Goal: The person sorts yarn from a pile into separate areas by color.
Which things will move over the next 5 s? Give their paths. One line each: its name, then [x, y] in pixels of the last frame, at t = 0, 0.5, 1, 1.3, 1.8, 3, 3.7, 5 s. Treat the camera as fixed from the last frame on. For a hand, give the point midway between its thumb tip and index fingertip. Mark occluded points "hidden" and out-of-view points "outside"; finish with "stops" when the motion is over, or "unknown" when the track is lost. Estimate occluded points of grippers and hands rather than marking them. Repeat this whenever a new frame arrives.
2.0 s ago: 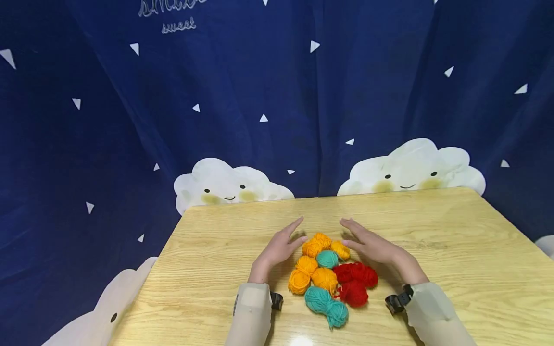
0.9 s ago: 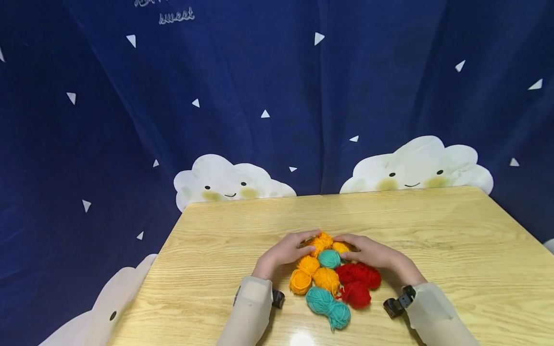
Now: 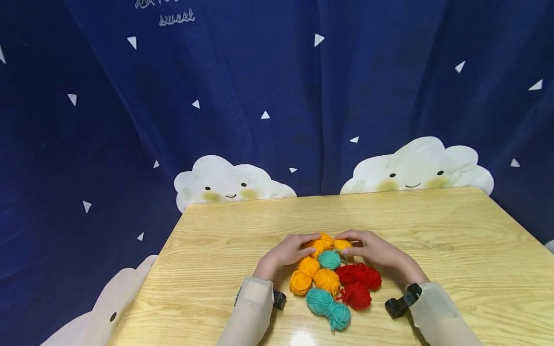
small oval orange yarn ball: [342, 247] [344, 237] [345, 232] [347, 229] [352, 227] [370, 227] [385, 226] [410, 224]
right hand: [340, 246] [342, 235] [345, 229] [348, 225] [352, 222] [370, 222] [386, 221] [411, 219]

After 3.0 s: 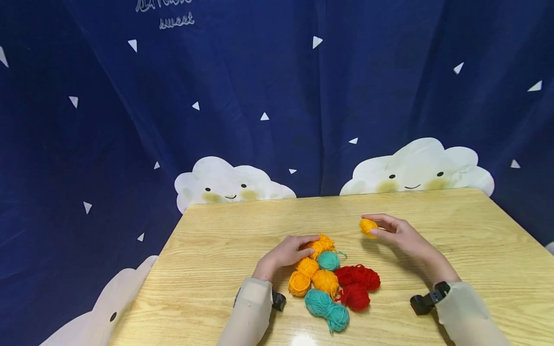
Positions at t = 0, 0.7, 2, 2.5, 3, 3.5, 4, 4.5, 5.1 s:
small oval orange yarn ball: [369, 228] [384, 227] [409, 225] [417, 225] [424, 225] [424, 227] [424, 231] [424, 236] [423, 237]
right hand: [369, 223] [385, 222] [411, 220] [418, 220] [424, 220] [425, 222] [422, 226] [418, 231] [418, 232]

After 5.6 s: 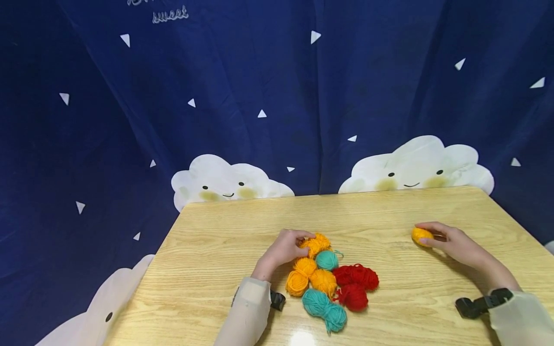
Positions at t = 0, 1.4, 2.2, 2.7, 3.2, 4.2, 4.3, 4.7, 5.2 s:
loose orange yarn bundle: [316, 244] [313, 232] [322, 228] [330, 224] [340, 220] [357, 220] [359, 220] [368, 218] [383, 223]
left hand: [315, 244] [310, 229] [320, 226] [328, 222] [337, 218] [354, 217] [355, 217] [365, 215] [380, 221]

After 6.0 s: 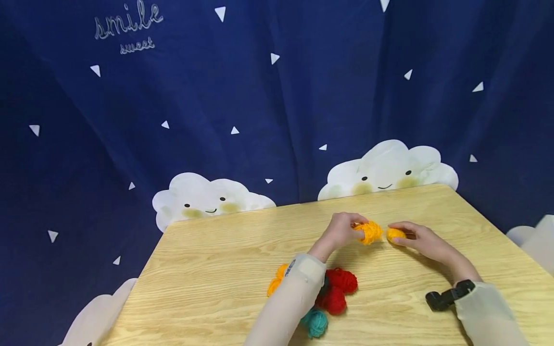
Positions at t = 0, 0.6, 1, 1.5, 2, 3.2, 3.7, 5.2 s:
loose orange yarn bundle: [369, 233] [375, 238] [376, 241] [375, 240] stops
left hand: [368, 229] [374, 234] [377, 238] [375, 236] [372, 230] [358, 227] [338, 236] [319, 260]

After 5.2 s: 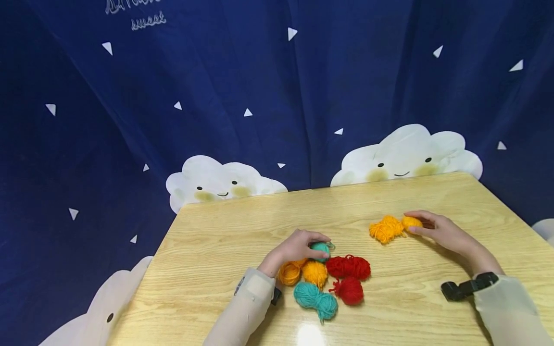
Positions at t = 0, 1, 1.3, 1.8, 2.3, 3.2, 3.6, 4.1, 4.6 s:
small teal yarn ball: [320, 251] [318, 249] [318, 247] [314, 242] [311, 235] [305, 223] [302, 217] stops
left hand: [332, 248] [329, 249] [328, 247] [324, 241] [320, 234] [314, 220] [311, 214] stops

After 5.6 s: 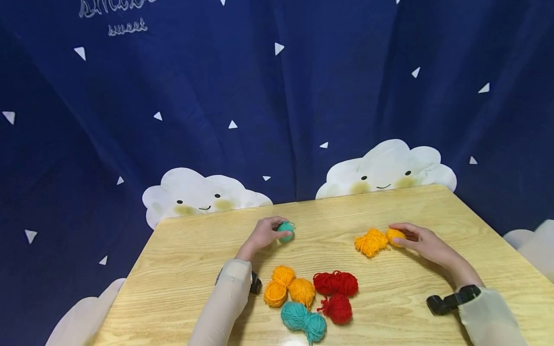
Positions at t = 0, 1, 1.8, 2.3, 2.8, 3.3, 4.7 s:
round orange yarn ball: [301, 291] [301, 291] [301, 291] [301, 291] [301, 291] [301, 292] [300, 274]
right hand: [392, 231] [367, 231] [327, 260] [308, 279] [300, 292] [298, 295] [302, 268]

